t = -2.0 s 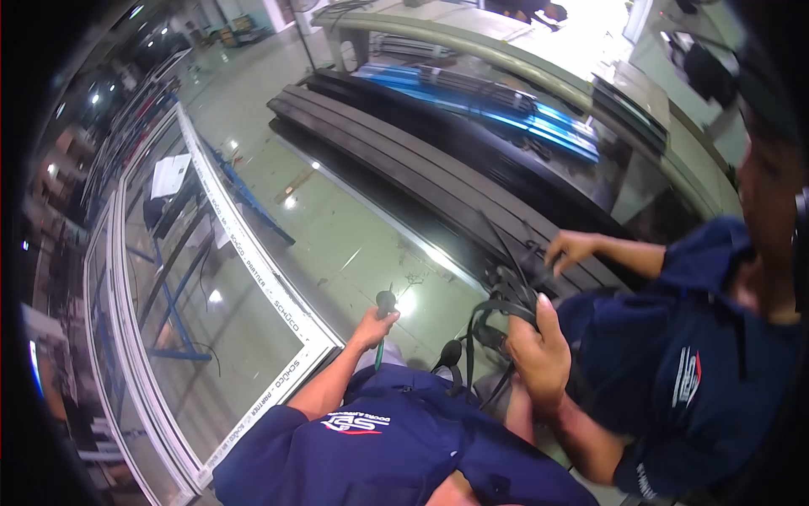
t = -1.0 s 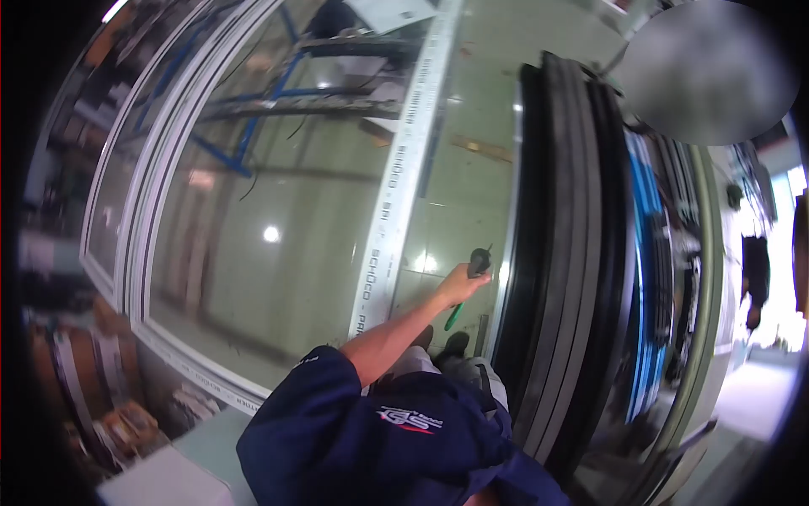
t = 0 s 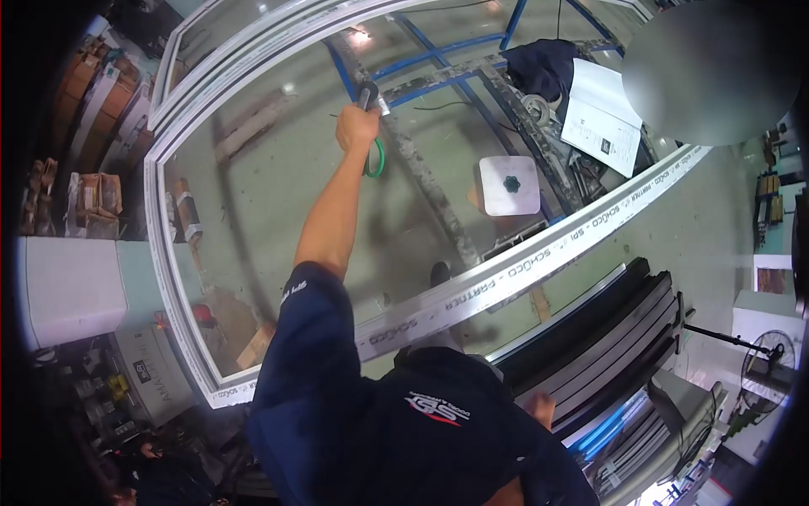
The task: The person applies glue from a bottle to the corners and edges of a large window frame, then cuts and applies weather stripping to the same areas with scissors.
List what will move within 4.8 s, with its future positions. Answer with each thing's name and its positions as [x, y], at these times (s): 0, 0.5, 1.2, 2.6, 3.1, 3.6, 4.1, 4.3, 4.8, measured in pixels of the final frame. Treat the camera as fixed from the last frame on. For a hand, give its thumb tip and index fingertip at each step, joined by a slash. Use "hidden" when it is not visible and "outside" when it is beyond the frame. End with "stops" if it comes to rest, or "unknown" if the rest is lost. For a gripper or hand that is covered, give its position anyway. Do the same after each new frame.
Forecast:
green-handled scissors: [374, 147] [375, 134] [685, 200] [744, 132] [725, 87] [703, 54] [679, 29] [676, 25] [668, 9]
small glue bottle with orange nozzle: hidden hidden [687, 175] [742, 122] [719, 75] [692, 42] [667, 22] [668, 23] [666, 12]
black hand tool with rounded handle: [367, 97] [374, 101] [687, 164] [740, 120] [718, 75] [696, 46] [674, 27] [675, 26] [672, 12]
left hand: [379, 110]/[366, 118] [382, 97]/[367, 107] [690, 169]/[685, 168] [745, 125]/[741, 125] [721, 77]/[719, 78] [694, 44]/[694, 46] [670, 23]/[670, 26] [669, 21]/[670, 25] [664, 10]/[666, 14]
right hand: [532, 394]/[532, 396] [566, 400]/[562, 404] [673, 306]/[668, 310] [746, 189]/[744, 191] [722, 141]/[720, 144] [683, 56]/[684, 58] outside/[636, 2] outside/[627, 1] outside/[628, 2]

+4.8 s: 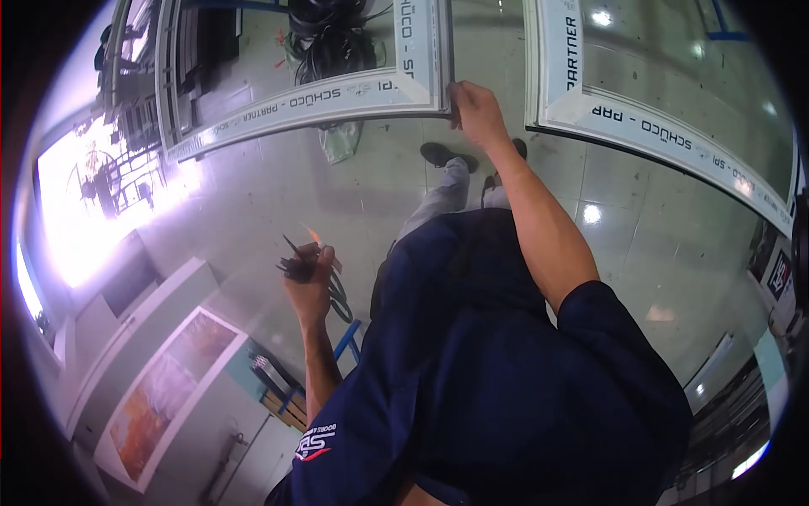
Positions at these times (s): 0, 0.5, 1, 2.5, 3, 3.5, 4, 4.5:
green-handled scissors: [332, 290] [346, 288] [344, 285] [381, 237] [366, 169] [403, 60] [408, 65] [400, 60]
small glue bottle with orange nozzle: [320, 245] [332, 247] [325, 245] [437, 158] [513, 173] [568, 197] [564, 196] [552, 184]
black hand tool with rounded handle: [297, 268] [308, 271] [303, 269] [352, 202] [359, 75] outside outside [302, 159]
left hand: [327, 248]/[320, 247] [336, 249]/[332, 248] [329, 246]/[325, 245] [385, 194]/[380, 181] [379, 90]/[357, 93] [423, 4]/[386, 6] [427, 14]/[391, 12] [343, 133]/[332, 109]
right hand: [452, 85]/[448, 104] [450, 105]/[451, 118] [447, 108]/[451, 114] [430, 178]/[426, 154] [504, 187]/[501, 164] [556, 206]/[559, 185] [552, 206]/[554, 182] [541, 194]/[542, 169]

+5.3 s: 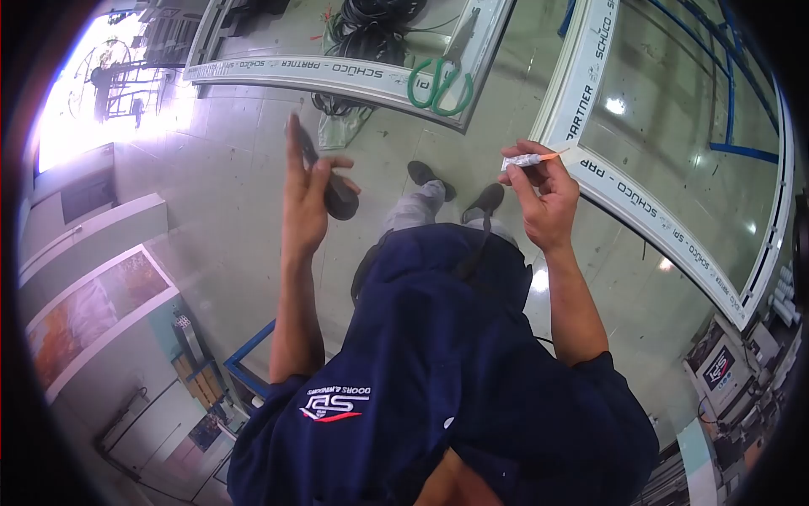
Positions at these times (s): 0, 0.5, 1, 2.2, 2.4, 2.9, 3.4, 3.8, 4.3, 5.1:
small glue bottle with orange nozzle: [526, 161] [512, 165] [505, 165] [486, 198] [464, 191] [459, 175] [454, 170] [452, 168] [452, 165] [454, 186]
left hand: [327, 166]/[308, 132] [363, 293]/[354, 284] [362, 297]/[358, 292] [448, 144]/[449, 136] [452, 141]/[454, 132] [459, 138]/[462, 129] [461, 132]/[457, 126] [459, 131]/[457, 125] [459, 131]/[458, 125] [461, 139]/[463, 137]
right hand: [512, 170]/[518, 146] [500, 172]/[502, 153] [495, 174]/[497, 156] [469, 199]/[471, 196] [452, 189]/[455, 187] [450, 177]/[454, 173] [449, 175]/[453, 167] [447, 172]/[450, 165] [448, 170]/[449, 163] [447, 191]/[450, 182]

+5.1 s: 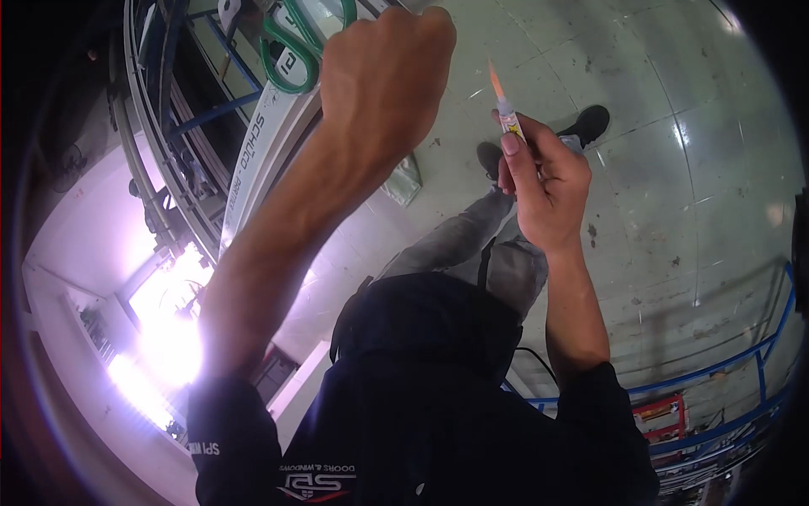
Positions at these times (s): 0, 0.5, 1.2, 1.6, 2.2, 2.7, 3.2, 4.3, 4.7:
green-handled scissors: [297, 35] [297, 35] [299, 6] outside outside outside stops
small glue bottle with orange nozzle: [508, 119] [509, 142] [517, 127] [465, 130] [445, 124] [442, 107] [430, 112] [419, 107] [420, 107]
left hand: [418, 44]/[420, 40] [430, 55]/[420, 51] [346, 62]/outside [321, 37]/outside outside [405, 40]/[411, 18] [409, 33]/[421, 25] stops
right hand: [507, 137]/[498, 120] [503, 159]/[497, 138] [508, 151]/[508, 128] [447, 145]/[457, 122] [429, 142]/[436, 123] [432, 124]/[438, 107] [427, 132]/[429, 116] [413, 124]/[415, 115] [413, 125]/[416, 117]

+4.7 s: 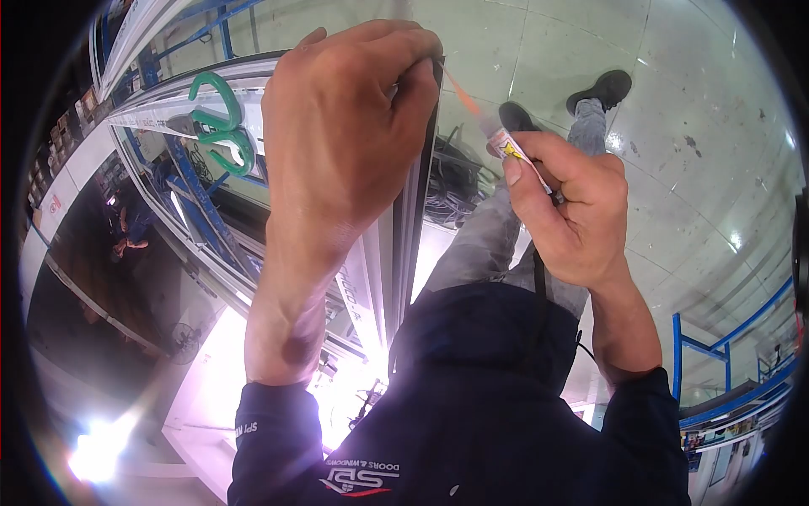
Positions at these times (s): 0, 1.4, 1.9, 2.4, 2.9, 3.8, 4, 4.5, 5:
small glue bottle with orange nozzle: [503, 142] [507, 140] [511, 137] [508, 140] [517, 135] [526, 94] [528, 92] [532, 83] [527, 80]
left hand: [418, 59]/[427, 40] [428, 60]/[434, 43] [423, 58]/[428, 41] [433, 59]/[435, 45] [420, 59]/[426, 45] [420, 70]/[431, 49] [409, 63]/[432, 39] [422, 67]/[421, 33] [414, 40]/[409, 51]
right hand: [511, 167]/[507, 155] [516, 166]/[512, 157] [519, 163]/[514, 154] [517, 163]/[510, 154] [528, 155]/[512, 143] [528, 112]/[507, 101] [522, 100]/[510, 88] [456, 82]/[469, 80] [440, 79]/[454, 72]

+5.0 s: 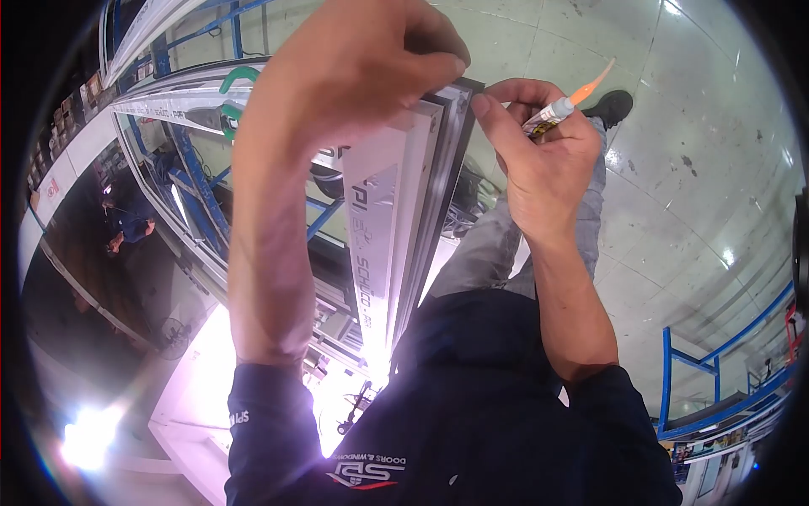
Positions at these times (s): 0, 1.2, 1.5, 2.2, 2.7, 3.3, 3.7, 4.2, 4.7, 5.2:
left hand: [464, 70]/[454, 77] [469, 83]/[475, 87] [470, 82]/[474, 85] [480, 86]/[477, 79] [473, 82]/[467, 77] [481, 86]/[470, 76] [480, 85]/[474, 77] stops
right hand: [477, 105]/[489, 99] [482, 105]/[488, 102] [477, 105]/[482, 98] [489, 100]/[485, 96] [495, 98]/[484, 97] [493, 97]/[483, 94] [489, 99]/[492, 96] stops

